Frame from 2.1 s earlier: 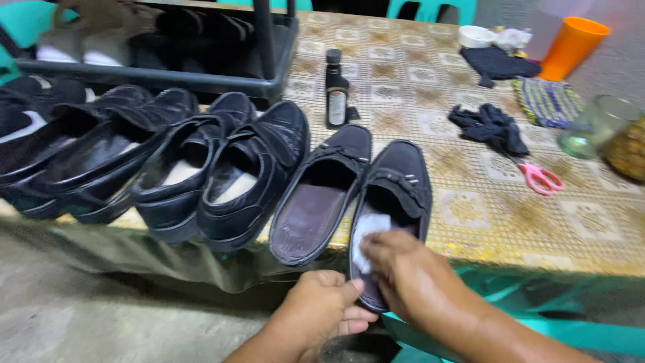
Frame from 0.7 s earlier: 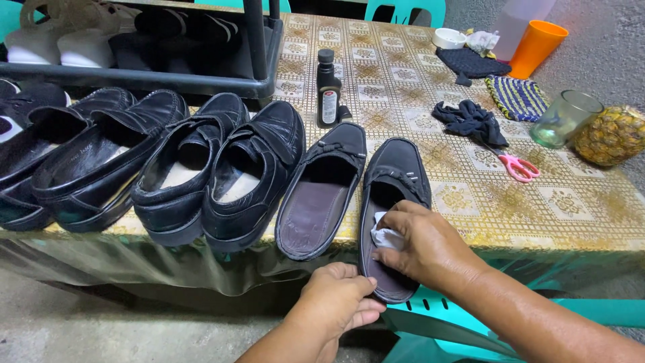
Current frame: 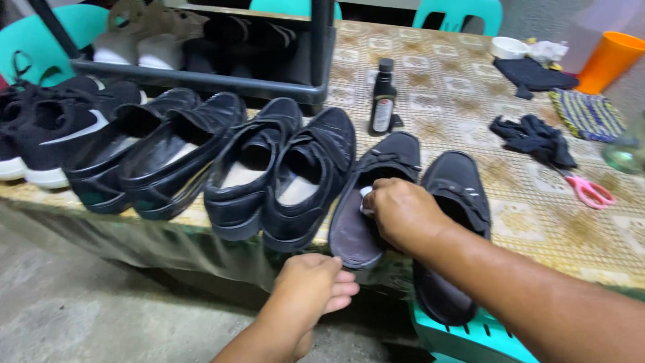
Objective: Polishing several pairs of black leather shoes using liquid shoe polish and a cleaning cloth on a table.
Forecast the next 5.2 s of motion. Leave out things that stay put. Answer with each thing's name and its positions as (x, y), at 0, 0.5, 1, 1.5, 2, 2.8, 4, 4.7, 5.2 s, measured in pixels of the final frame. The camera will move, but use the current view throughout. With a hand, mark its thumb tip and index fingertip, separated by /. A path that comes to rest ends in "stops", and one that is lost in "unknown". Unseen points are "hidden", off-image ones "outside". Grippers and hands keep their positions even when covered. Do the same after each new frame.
white cleaning cloth: (367, 198) (347, 192) (363, 212) (526, 165) (540, 147) hidden outside stops
black shoe polish bottle: (383, 100) (383, 100) (383, 100) (383, 100) (383, 100) (396, 101) (591, 158) (537, 155) (572, 190)
left hand: (336, 259)/(344, 266) (340, 262)/(349, 269) (355, 267)/(359, 281) (402, 204)/(405, 204) (455, 154)/(446, 151) (425, 178)/(423, 177) (605, 175)/(589, 139) (421, 175)/(465, 186) (416, 178)/(465, 189)
right hand: (376, 209)/(368, 204) (362, 214)/(353, 207) (374, 218)/(375, 214) (516, 166)/(514, 160) (529, 148)/(520, 142) (385, 111)/(395, 98) (589, 148)/(555, 161) (519, 157)/(525, 148) (540, 204)/(538, 182)

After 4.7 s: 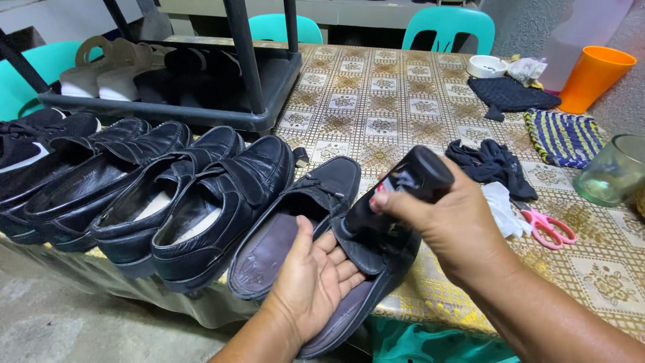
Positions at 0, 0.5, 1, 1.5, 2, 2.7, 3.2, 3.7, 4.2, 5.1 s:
black shoe polish bottle: (399, 197) (433, 239) (425, 236) (410, 223) (408, 233) (418, 253) (426, 257) (412, 233) (471, 177) (438, 175)
black backless tassel loafer: (368, 267) (368, 264) (363, 266) (364, 266) (364, 268) (362, 268) (364, 264) (363, 266) (369, 253) (374, 253)
left hand: (301, 214)/(364, 223) (296, 216)/(363, 226) (293, 219)/(362, 227) (293, 220)/(364, 226) (294, 218)/(364, 227) (294, 219)/(364, 230) (294, 219)/(363, 228) (292, 220)/(364, 227) (350, 224)/(383, 214) (362, 224)/(394, 223)
right hand: (384, 198)/(397, 186) (405, 254)/(412, 226) (397, 258)/(404, 229) (383, 242)/(389, 214) (381, 252)/(386, 217) (391, 274)/(394, 237) (405, 278)/(410, 243) (386, 249)/(393, 222) (463, 176)/(471, 162) (417, 196)/(423, 188)

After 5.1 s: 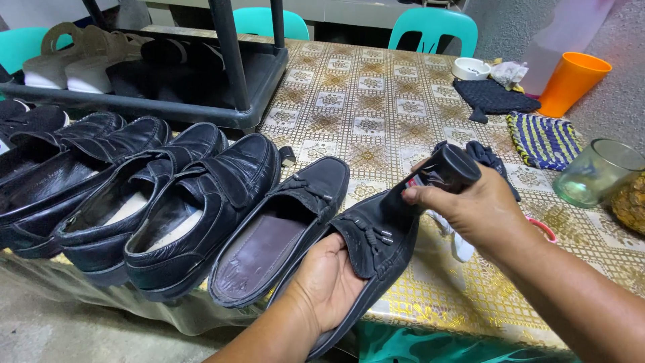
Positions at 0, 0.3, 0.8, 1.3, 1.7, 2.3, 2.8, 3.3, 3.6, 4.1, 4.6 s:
black shoe polish bottle: (431, 178) (413, 171) (427, 156) (440, 161) (444, 216) (430, 175) (435, 162) (457, 146) (445, 149) (442, 142) (497, 110)
black backless tassel loafer: (365, 257) (359, 258) (355, 255) (353, 255) (350, 253) (354, 256) (355, 257) (360, 255) (368, 260) (368, 262) (331, 242)
left hand: (353, 227)/(386, 227) (359, 237)/(390, 237) (374, 241)/(375, 242) (373, 240)/(372, 239) (366, 242)/(388, 238) (373, 245)/(375, 248) (378, 247)/(372, 248) (383, 255)/(375, 249) (393, 260)/(382, 259) (398, 262)/(382, 259) (316, 228)/(358, 223)
right hand: (409, 199)/(415, 192) (403, 172)/(406, 168) (406, 170)/(410, 162) (417, 176)/(424, 168) (421, 228)/(432, 224) (408, 189)/(417, 174) (413, 175)/(420, 171) (440, 152)/(445, 146) (428, 148)/(431, 147) (424, 146)/(424, 143) (519, 93)/(513, 99)

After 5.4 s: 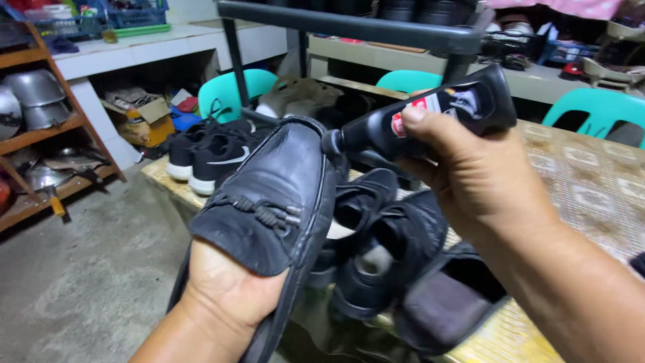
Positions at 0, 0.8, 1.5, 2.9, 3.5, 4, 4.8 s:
black shoe polish bottle: (425, 118) (325, 191) (389, 201) (439, 220) (390, 167) (386, 174) (415, 232)
black backless tassel loafer: (260, 232) (216, 213) (270, 203) (338, 204) (334, 214) (328, 210) (321, 208)
left hand: (244, 175)/(282, 149) (224, 171)/(246, 160) (274, 163)/(294, 147) (330, 211)/(354, 193) (291, 154)/(325, 174) (283, 154)/(319, 174) (288, 243)/(290, 242)
right hand: (411, 119)/(430, 98) (301, 202)/(316, 185) (366, 208)/(379, 189) (413, 227)/(429, 216) (367, 171)/(377, 157) (366, 182)/(377, 167) (390, 239)/(404, 218)

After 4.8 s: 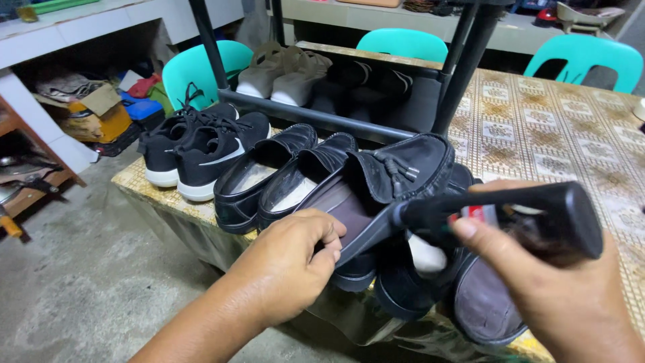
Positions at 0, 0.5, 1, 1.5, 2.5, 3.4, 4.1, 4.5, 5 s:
black shoe polish bottle: (499, 220) (476, 227) (457, 237) (467, 256) (528, 168) (522, 159) (512, 184) (527, 174) (547, 122)
black backless tassel loafer: (368, 200) (347, 202) (336, 208) (340, 206) (361, 196) (384, 193) (394, 191) (394, 192) (381, 190)
left hand: (336, 248)/(333, 245) (315, 251)/(317, 243) (309, 255)/(312, 253) (310, 253)/(321, 240) (327, 252)/(327, 248) (382, 213)/(403, 187) (390, 211)/(407, 193) (389, 211)/(406, 192) (358, 144)/(360, 168)
right hand: (468, 231)/(478, 203) (440, 239)/(458, 219) (414, 244)/(436, 219) (419, 263)/(446, 238) (496, 176)/(510, 162) (499, 164)/(507, 165) (494, 189)/(497, 177) (507, 179)/(514, 180) (526, 127)/(534, 131)

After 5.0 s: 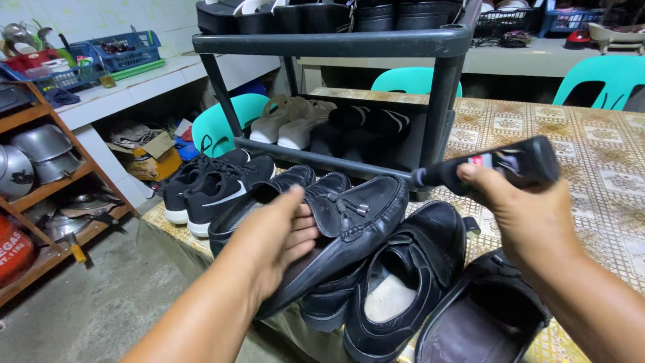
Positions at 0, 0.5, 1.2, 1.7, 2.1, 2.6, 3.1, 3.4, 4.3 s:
black shoe polish bottle: (489, 167) (495, 207) (540, 167) (455, 176) (428, 156) (395, 244) (373, 267) (300, 310) (279, 306)
black backless tassel loafer: (335, 234) (349, 235) (355, 223) (342, 232) (334, 234) (329, 238) (324, 241) (310, 238) (297, 236)
left hand: (305, 192)/(318, 213) (295, 150)/(396, 176) (430, 275)/(415, 216) (389, 294)/(378, 241) (316, 296)/(311, 257) (261, 289)/(291, 250) (244, 296)/(283, 249) (242, 292)/(277, 244) (231, 293)/(267, 245)
right hand: (465, 173)/(481, 176) (470, 215)/(479, 208) (511, 173)/(528, 167) (432, 189)/(446, 181) (407, 167)/(420, 154) (363, 261)/(374, 233) (336, 284)/(346, 247) (270, 321)/(280, 282) (252, 315)/(257, 280)

